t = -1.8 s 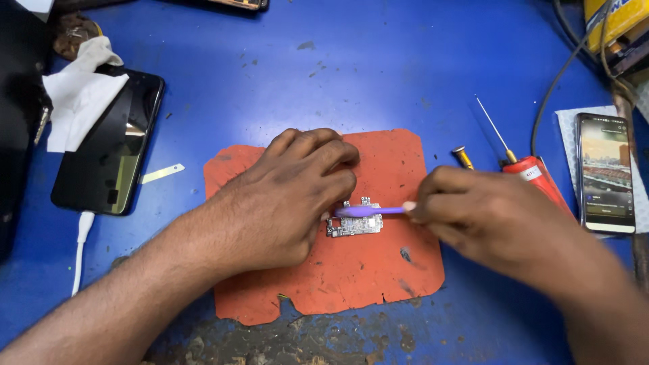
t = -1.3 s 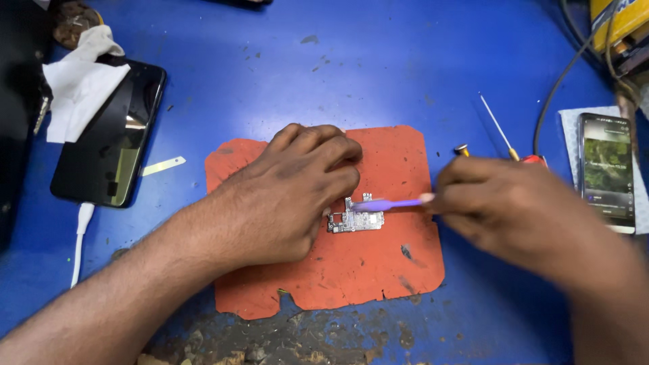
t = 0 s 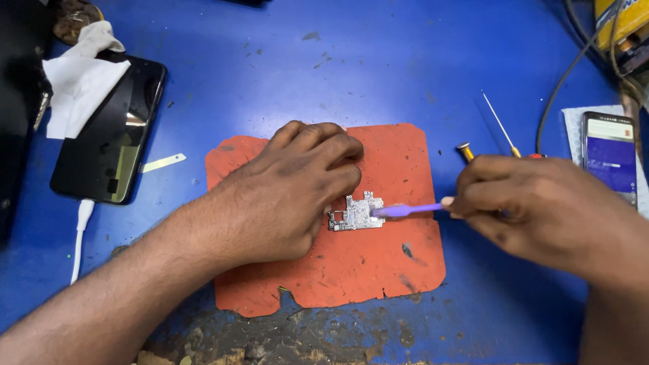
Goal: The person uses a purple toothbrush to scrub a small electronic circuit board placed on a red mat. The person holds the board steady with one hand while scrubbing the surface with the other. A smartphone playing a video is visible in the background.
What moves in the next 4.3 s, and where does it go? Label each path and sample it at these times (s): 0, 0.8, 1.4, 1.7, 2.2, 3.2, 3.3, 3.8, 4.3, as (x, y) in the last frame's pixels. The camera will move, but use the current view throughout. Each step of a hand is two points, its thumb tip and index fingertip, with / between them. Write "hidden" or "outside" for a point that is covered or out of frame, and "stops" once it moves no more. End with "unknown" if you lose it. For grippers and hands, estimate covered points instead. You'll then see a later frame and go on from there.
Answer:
purple toothbrush: (418, 209) (372, 215) (384, 204) (394, 198) (390, 201) (381, 200) (402, 198) (379, 201) (393, 193)
right hand: (458, 217)/(457, 207) (416, 244)/(414, 231) (433, 216)/(423, 210) (435, 210)/(427, 204) (431, 218)/(422, 212) (432, 220)/(416, 211) (453, 210)/(439, 202) (430, 217)/(418, 213) (445, 201)/(434, 197)

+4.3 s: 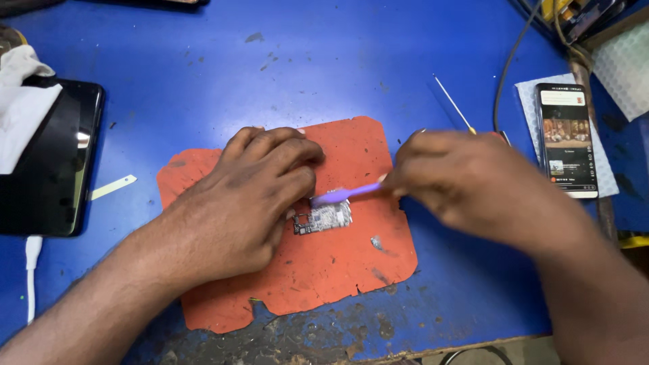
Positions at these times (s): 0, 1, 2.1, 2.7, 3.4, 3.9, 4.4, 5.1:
purple toothbrush: (357, 191) (370, 196) (357, 222) (357, 218) (358, 224) (373, 193) (350, 215) (353, 210)
small circuit board: (321, 214) (330, 229) stops
left hand: (276, 210)/(294, 203) (293, 234)/(316, 215) (317, 248)/(305, 225) (304, 238)/(316, 221) (305, 236)/(317, 221) (298, 238)/(316, 221) (298, 237)/(310, 222) (295, 232)/(310, 223)
right hand: (408, 192)/(397, 190) (401, 170)/(401, 169) (391, 202)/(391, 201) (396, 192)/(390, 199) (393, 199)/(390, 200) (408, 169)/(406, 169) (388, 194)/(387, 194) (393, 188)/(390, 191)

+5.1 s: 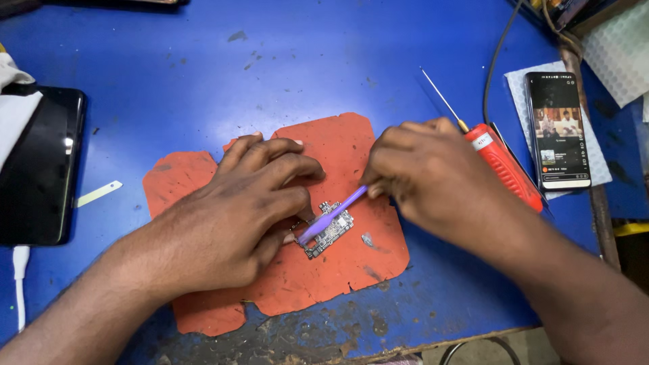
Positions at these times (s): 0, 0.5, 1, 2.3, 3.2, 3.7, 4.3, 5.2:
purple toothbrush: (342, 208) (362, 189) (348, 209) (355, 219) (362, 188) (340, 212) (341, 207) (362, 187)
right hand: (381, 185)/(378, 187) (394, 160)/(391, 161) (385, 178)/(379, 185) (390, 187)/(384, 190) (392, 164)/(392, 159) (378, 187)/(371, 187) (377, 185)/(371, 185) (393, 161)/(391, 159)

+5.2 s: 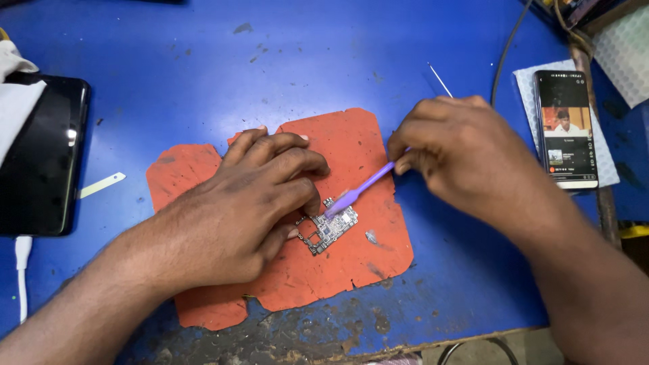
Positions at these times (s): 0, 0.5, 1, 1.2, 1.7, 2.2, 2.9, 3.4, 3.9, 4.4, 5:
purple toothbrush: (368, 184) (356, 211) (378, 193) (349, 222) (371, 199) (349, 201) (341, 205) (361, 186) (343, 202) (366, 182) (363, 196)
right hand: (400, 158)/(398, 155) (389, 183)/(381, 180) (413, 164)/(403, 159) (390, 194)/(380, 196) (404, 170)/(392, 167) (388, 178)/(381, 175) (382, 185)/(374, 183) (397, 162)/(393, 160) (383, 181)/(374, 178) (398, 160)/(394, 157) (397, 171)/(388, 169)

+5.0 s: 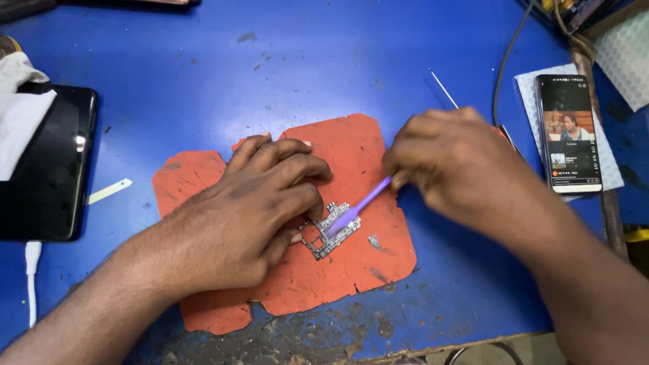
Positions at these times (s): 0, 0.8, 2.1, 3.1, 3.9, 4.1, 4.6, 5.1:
purple toothbrush: (366, 201) (373, 206) (365, 194) (359, 196) (367, 196) (372, 196) (358, 215) (360, 217)
right hand: (400, 177)/(391, 174) (405, 178)/(392, 176) (404, 169)/(391, 169) (388, 177)/(383, 171) (403, 168)/(390, 172) (404, 171)/(393, 171) (396, 189)/(385, 189) (391, 191)/(382, 186)

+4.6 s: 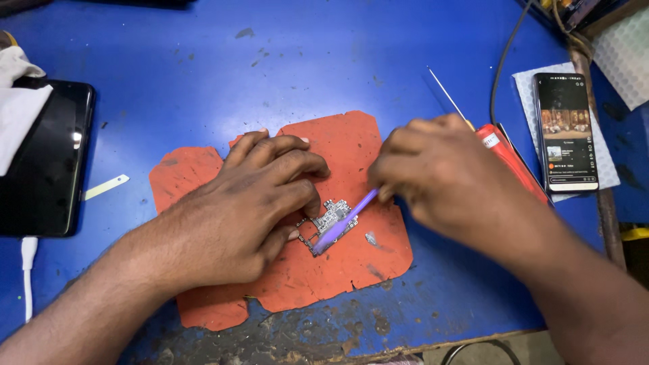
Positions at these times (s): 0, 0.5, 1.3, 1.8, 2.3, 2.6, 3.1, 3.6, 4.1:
purple toothbrush: (354, 213) (356, 215) (354, 218) (374, 195) (361, 192) (355, 199) (362, 198) (363, 209) (376, 187)
right hand: (392, 186)/(380, 186) (387, 188)/(378, 183) (381, 193)/(374, 188) (404, 173)/(397, 165) (395, 164)/(383, 166) (391, 174)/(382, 171) (395, 175)/(385, 170) (395, 183)/(384, 177) (409, 164)/(402, 158)

